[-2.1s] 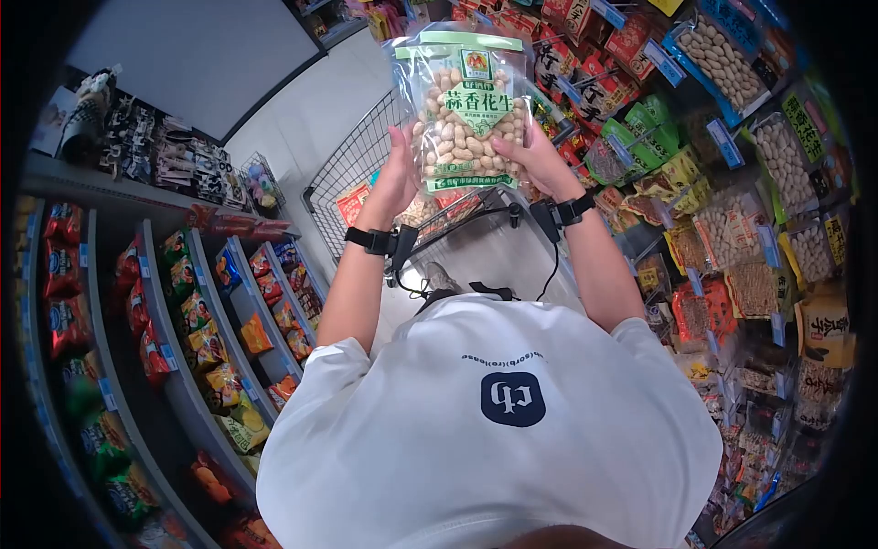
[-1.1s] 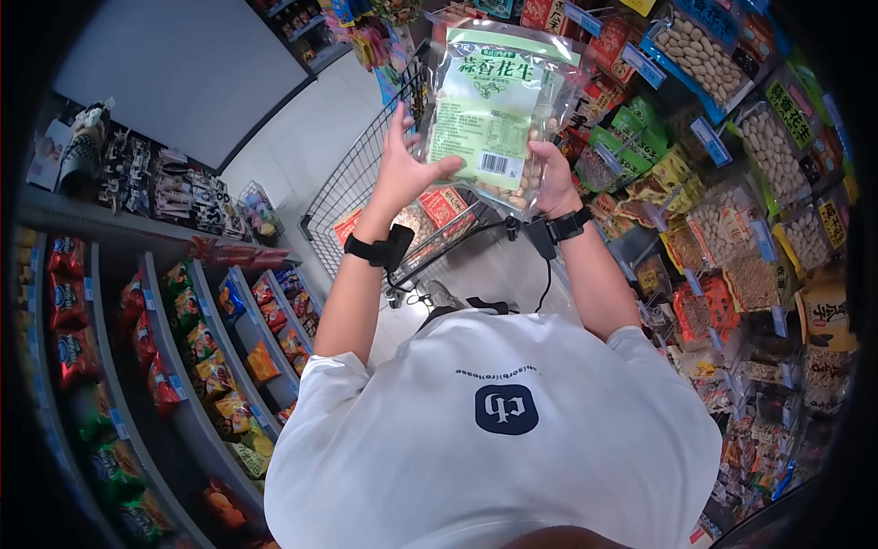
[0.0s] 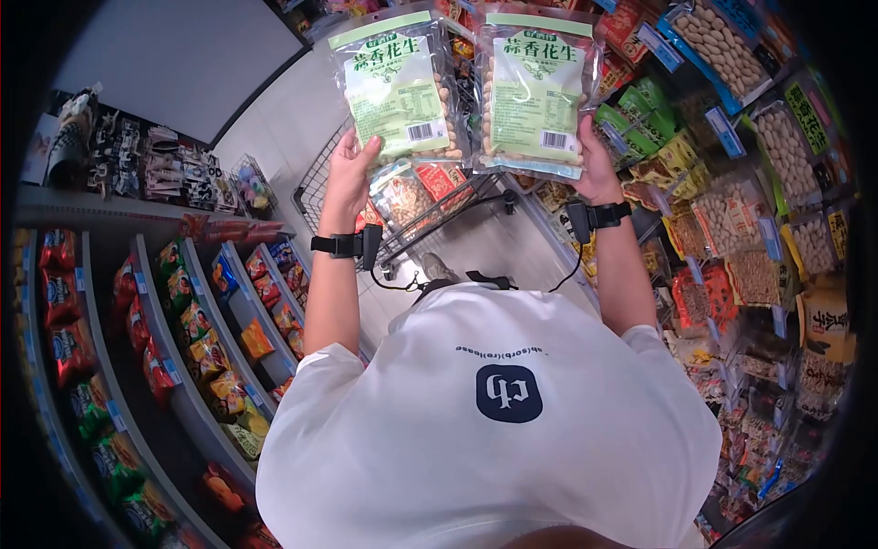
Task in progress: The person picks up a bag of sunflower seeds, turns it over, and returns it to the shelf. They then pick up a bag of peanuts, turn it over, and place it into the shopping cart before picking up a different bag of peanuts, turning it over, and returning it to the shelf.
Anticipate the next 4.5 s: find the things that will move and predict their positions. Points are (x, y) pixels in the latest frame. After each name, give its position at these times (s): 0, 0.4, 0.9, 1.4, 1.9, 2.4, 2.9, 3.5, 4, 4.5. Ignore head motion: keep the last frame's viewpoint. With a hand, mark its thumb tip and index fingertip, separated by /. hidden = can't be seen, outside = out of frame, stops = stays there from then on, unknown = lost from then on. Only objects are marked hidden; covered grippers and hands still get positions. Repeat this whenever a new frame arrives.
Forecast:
green-label garlic peanut bag: (398, 91) (396, 96) (395, 103) (410, 103) (415, 100) (447, 96) (452, 93) (541, 95) (577, 155) (639, 177)
green-label garlic peanut bag: (536, 93) (539, 96) (539, 98) (540, 100) (536, 98) (499, 94) (505, 88) hidden hidden hidden
left hand: (378, 139)/(374, 122) (375, 143)/(370, 125) (373, 146)/(366, 128) (387, 146)/(382, 128) (394, 145)/(386, 127) (420, 124)/(431, 114) (489, 162)/(443, 117) (515, 169)/(526, 124) (576, 104)/(590, 76) (660, 122)/(647, 124)

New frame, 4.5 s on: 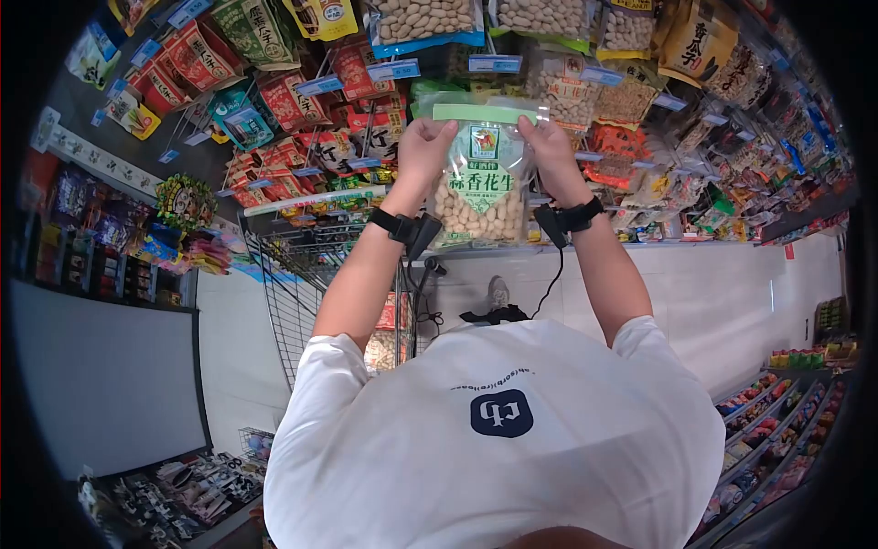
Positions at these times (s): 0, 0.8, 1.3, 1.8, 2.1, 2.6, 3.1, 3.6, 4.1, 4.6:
green-label garlic peanut bag: (481, 173) (494, 142) (490, 123) (492, 117) (492, 119) (485, 106) (480, 95) (484, 85) stops
left hand: (450, 123)/(444, 135) (461, 92)/(463, 101) (455, 76)/(458, 85) (458, 68)/(460, 79) (457, 69)/(460, 81) (450, 50)/(442, 48) (444, 56)/(445, 55) (443, 111)/(427, 103) (378, 313)/(369, 312) (394, 385)/(397, 389)
right hand: (522, 119)/(515, 119) (530, 86)/(522, 96) (526, 73)/(518, 78) (525, 64)/(520, 70) (523, 67)/(517, 73) (512, 44)/(508, 52) (508, 53)/(512, 65) (520, 100)/(530, 89) (451, 201)/(451, 197) (396, 261)/(391, 256)

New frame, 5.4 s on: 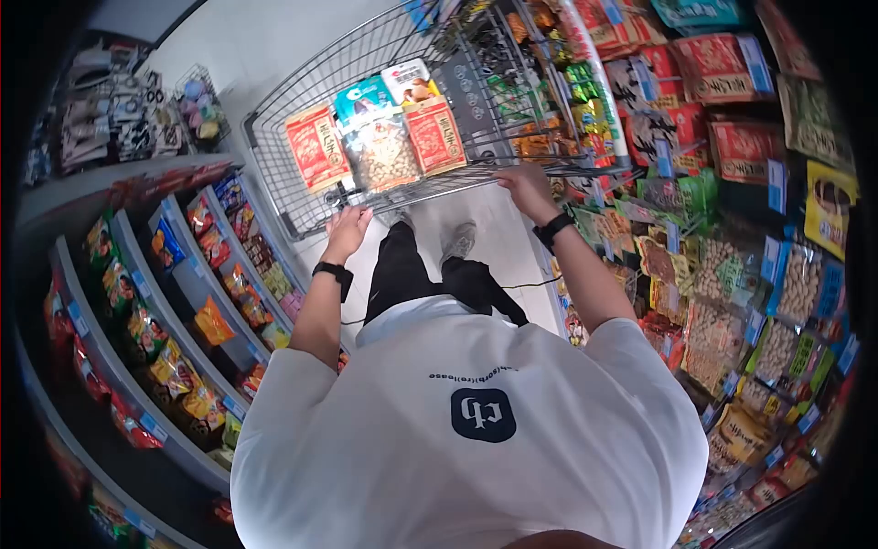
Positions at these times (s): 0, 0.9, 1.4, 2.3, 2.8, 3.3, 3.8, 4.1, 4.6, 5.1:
orange-label salted peanut bag: (380, 151) (380, 151) (390, 161) (382, 134) (381, 108) (474, 56) (608, 135) (615, 153) (621, 170) (619, 178)
wire shopping cart: (418, 124) (400, 86) stops
left hand: (371, 214)/(365, 210) (324, 140)/(326, 146) (353, 118)/(344, 128) (328, 107)/(329, 113) (320, 94)/(323, 98) (479, 76)/(471, 47) (675, 252)/(677, 218) (682, 263)/(682, 237) (685, 260)/(687, 242) (677, 285)/(682, 269)
right hand: (501, 182)/(499, 178) (390, 107)/(398, 97) (376, 109)/(391, 103) (368, 93)/(379, 78) (370, 72)/(373, 73) (566, 111)/(569, 87) (686, 301)/(689, 278) (686, 310)/(690, 291) (685, 314)/(688, 297) (677, 323)/(682, 307)

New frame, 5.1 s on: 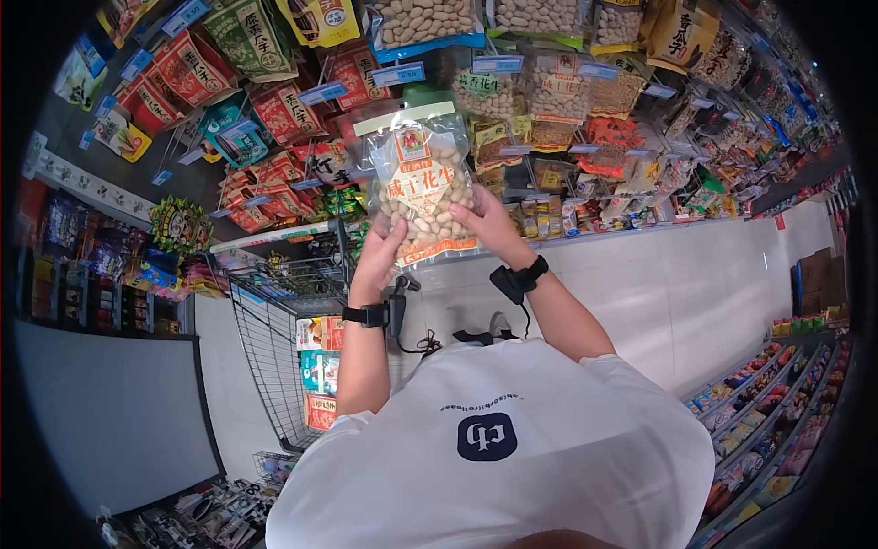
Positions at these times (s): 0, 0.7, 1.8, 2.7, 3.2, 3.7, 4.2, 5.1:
orange-label salted peanut bag: (423, 183) (490, 176) (474, 180) (450, 192) (403, 212) (407, 152) (410, 130) (410, 130)
left hand: (403, 219)/(404, 202) (476, 230)/(465, 195) (450, 217)/(451, 214) (448, 253)/(437, 214) (375, 206)/(370, 197) (385, 147)/(379, 150) (387, 128)/(380, 127) (386, 127)/(378, 125)
right hand: (453, 207)/(455, 188) (499, 202)/(492, 189) (511, 212)/(501, 201) (436, 210)/(454, 184) (420, 225)/(424, 202) (431, 128)/(436, 133) (433, 108)/(438, 105) (435, 108)/(436, 106)

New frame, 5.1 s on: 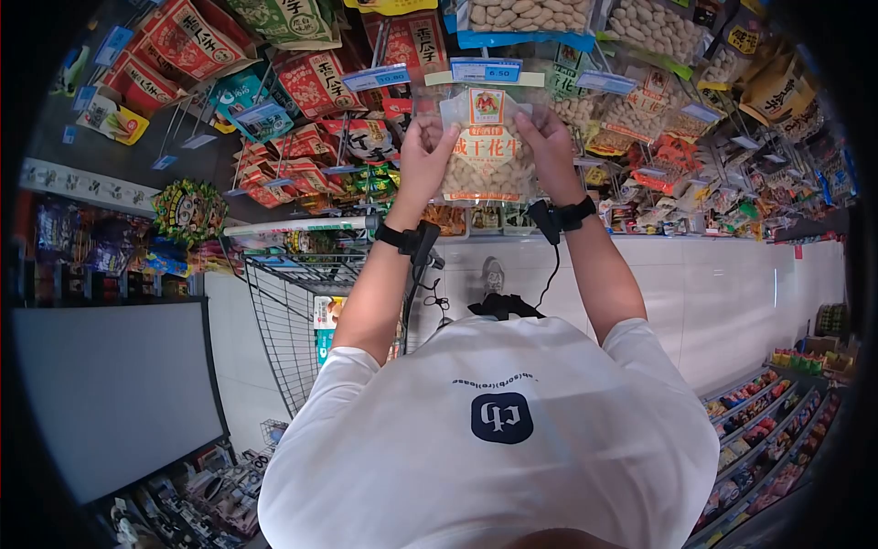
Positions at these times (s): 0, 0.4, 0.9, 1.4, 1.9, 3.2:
orange-label salted peanut bag: (486, 137) (482, 127) (479, 116) (493, 129) (492, 115) (488, 101)
left hand: (457, 129)/(444, 123) (452, 111)/(442, 109) (454, 103)/(441, 106) (469, 91)/(435, 77) (475, 67)/(427, 61) (460, 50)/(430, 48)
right hand: (521, 116)/(519, 112) (515, 100)/(511, 99) (510, 95)/(509, 91) (521, 96)/(518, 96) (511, 91)/(513, 92) (506, 68)/(506, 69)

